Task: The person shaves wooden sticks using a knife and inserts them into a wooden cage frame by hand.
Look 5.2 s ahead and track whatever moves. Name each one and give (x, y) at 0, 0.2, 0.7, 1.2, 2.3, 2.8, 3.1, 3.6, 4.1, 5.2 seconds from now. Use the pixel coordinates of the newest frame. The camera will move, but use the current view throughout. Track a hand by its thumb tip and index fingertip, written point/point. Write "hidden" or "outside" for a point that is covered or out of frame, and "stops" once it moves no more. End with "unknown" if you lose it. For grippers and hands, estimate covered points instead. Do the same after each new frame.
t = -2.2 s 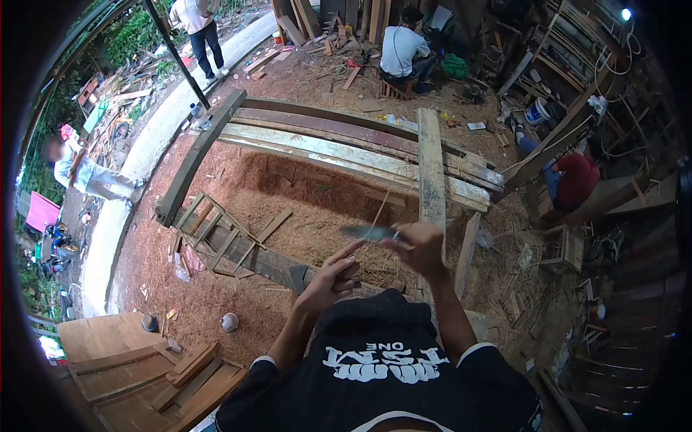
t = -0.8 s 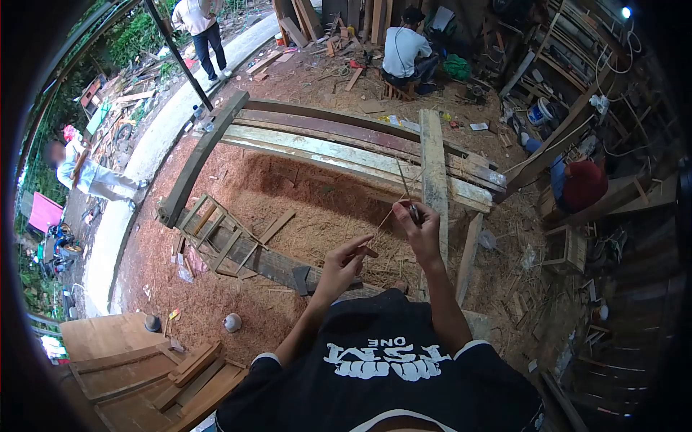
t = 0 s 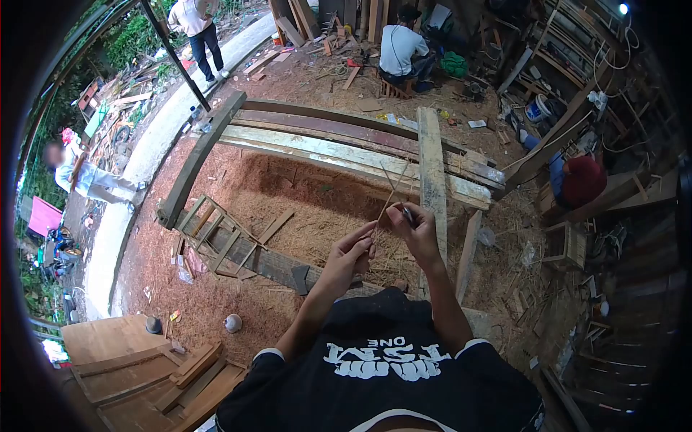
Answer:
knife with dark handle: (397, 195) (375, 214) (363, 253) (407, 201) (364, 226) (361, 239) (382, 222) (386, 220) (378, 212) (374, 212)
thin wooden stick: (387, 202) (383, 199) (393, 212) (380, 219) (377, 198) (386, 202) (384, 204) (381, 198) (389, 188) (381, 194)
left hand: (368, 240)/(373, 223) (364, 237)/(370, 221) (362, 250)/(374, 235) (356, 257)/(366, 240) (357, 240)/(363, 222) (361, 243)/(369, 226) (359, 247)/(367, 231) (359, 237)/(367, 222) (370, 220)/(378, 210) (361, 233)/(367, 218)
right hand: (390, 210)/(388, 213) (384, 228)/(384, 228) (375, 260)/(385, 242) (412, 214)/(426, 205) (371, 237)/(380, 224) (372, 247)/(386, 229) (390, 231)/(405, 215) (397, 228)/(409, 212) (388, 219)/(399, 208) (384, 218)/(397, 209)

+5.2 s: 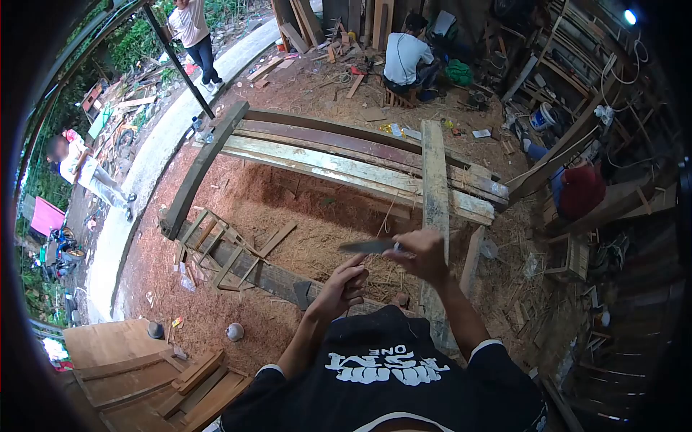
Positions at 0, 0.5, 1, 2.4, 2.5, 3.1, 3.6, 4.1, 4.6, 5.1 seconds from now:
knife with dark handle: (374, 246) (379, 238) (369, 243) (370, 264) (402, 234) (401, 245) (388, 256) (358, 289) (366, 271) (415, 227)
thin wooden stick: (382, 227) (371, 246) (378, 249) (376, 243) (372, 249) (370, 255) (374, 261) (378, 255) (367, 245) (340, 247)
left hand: (360, 267)/(368, 249) (352, 285)/(362, 265) (354, 285)/(365, 267) (356, 274)/(367, 259) (355, 280)/(365, 264) (353, 286)/(362, 268) (357, 290)/(366, 271) (353, 289)/(363, 271) (347, 274)/(357, 256) (329, 283)/(335, 265)
right hand: (383, 253)/(397, 243) (386, 250)/(393, 244) (382, 260)/(375, 243) (381, 268)/(393, 258) (403, 248)/(416, 246) (402, 256)/(413, 254) (393, 267)/(407, 265) (368, 297)/(382, 285) (373, 281)/(392, 270) (420, 240)/(432, 239)

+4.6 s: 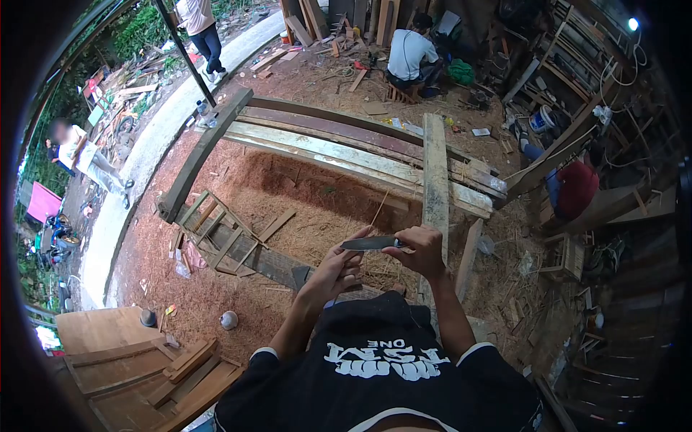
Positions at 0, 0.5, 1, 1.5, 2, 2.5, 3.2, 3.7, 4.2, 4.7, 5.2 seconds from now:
knife with dark handle: (374, 243) (422, 202) (377, 227) (410, 202) (378, 234) (378, 241) (368, 257) (361, 313) (428, 293) stops
thin wooden stick: (375, 217) (348, 219) (376, 218) (381, 221) (385, 215) (383, 228) (342, 285) (315, 329) (391, 306) (404, 291) (300, 302)
left hand: (356, 244)/(365, 229) (336, 255)/(342, 239) (360, 249)/(366, 234) (366, 245)/(373, 233) (370, 248)/(380, 235) (365, 256)/(373, 241) (337, 289)/(343, 283) (308, 325)/(312, 323) (393, 303)/(393, 303) (403, 284)/(403, 283) (303, 300)/(306, 294)
right hand: (381, 252)/(399, 243) (428, 213)/(438, 215) (382, 236)/(392, 234) (413, 213)/(422, 217) (389, 237)/(399, 233) (386, 247)/(395, 242) (367, 261)/(374, 264) (360, 332)/(367, 323) (422, 307)/(431, 303) (429, 297)/(438, 291) (291, 285)/(295, 284)

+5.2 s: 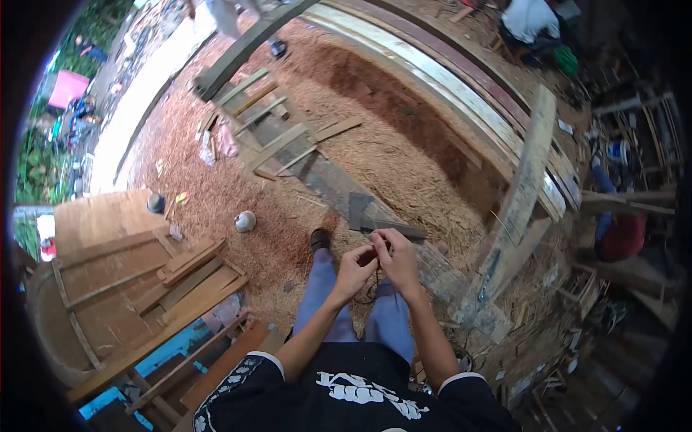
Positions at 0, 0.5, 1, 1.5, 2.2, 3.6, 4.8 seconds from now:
thin wooden stick: (375, 259) (266, 168) (259, 131) (262, 129) (264, 128) (262, 128) (259, 131)
left hand: (379, 256)/(383, 248) (239, 188)/(242, 184) (254, 135)/(241, 122) (258, 134)/(245, 121) (258, 133)/(245, 121) (257, 133)/(241, 123) (258, 136)/(235, 127)
right hand: (375, 236)/(377, 234) (268, 163)/(271, 164) (262, 135)/(263, 132) (264, 139)/(267, 137) stops

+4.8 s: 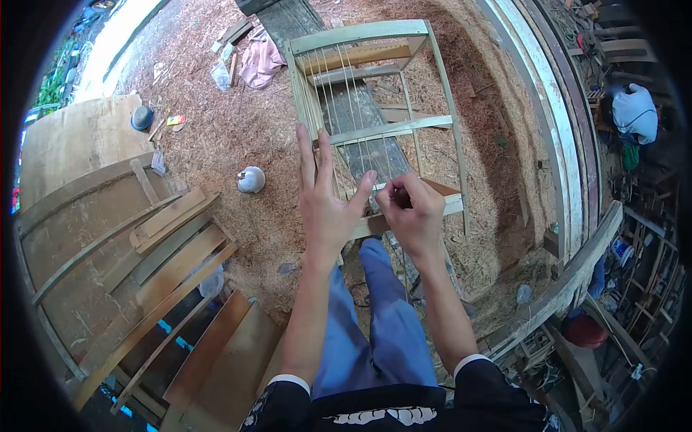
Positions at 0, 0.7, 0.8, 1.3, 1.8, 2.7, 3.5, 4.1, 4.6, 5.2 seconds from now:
knife with dark handle: hidden hidden hidden hidden hidden hidden (518, 391) (516, 376) (523, 388) outside
thin wooden stick: (374, 162) (374, 164) (373, 163) (376, 163) (390, 162) (408, 197) (471, 342) (488, 362) (512, 374) outside
left hand: (370, 176)/(323, 129) (372, 176)/(322, 129) (371, 177)/(322, 130) (374, 176)/(324, 129) (373, 176)/(324, 128) (358, 194)/(326, 144) (457, 352)/(461, 337) (489, 366)/(490, 354) (510, 382)/(512, 368) outside
right hand: (380, 190)/(392, 192) (382, 190)/(393, 190) (381, 191)/(392, 192) (385, 189)/(395, 190) (389, 186)/(394, 183) (403, 212)/(408, 211) (479, 345)/(478, 342) (494, 368)/(500, 366) (499, 379)/(501, 377) outside

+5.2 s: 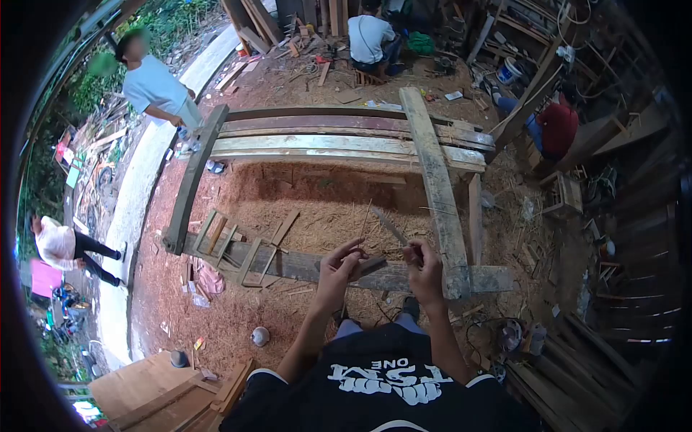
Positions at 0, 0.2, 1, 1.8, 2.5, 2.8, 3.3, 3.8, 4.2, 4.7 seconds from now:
knife with dark handle: (394, 231) (309, 269) (227, 314) (256, 316) (254, 316) (235, 329) (283, 287) (235, 313) (236, 316) (248, 317)
thin wooden stick: (363, 227) (323, 253) (282, 272) (283, 286) hidden hidden hidden hidden hidden hidden
left hand: (355, 251)/(360, 237) (316, 271)/(323, 256) (268, 305)/(277, 281) (275, 312)/(282, 292) (275, 319)/(284, 310) (270, 317)/(283, 298) (265, 324)/(279, 305) (270, 303)/(280, 283) (267, 307)/(278, 284) (268, 310)/(282, 292)
right hand: (403, 248)/(408, 249) (339, 277)/(350, 270) (269, 313)/(287, 300) (293, 312)/(308, 303) (292, 313)/(310, 302) (276, 326)/(291, 312) (312, 287)/(330, 282) (275, 309)/(291, 300) (274, 313)/(293, 300) (285, 312)/(303, 300)

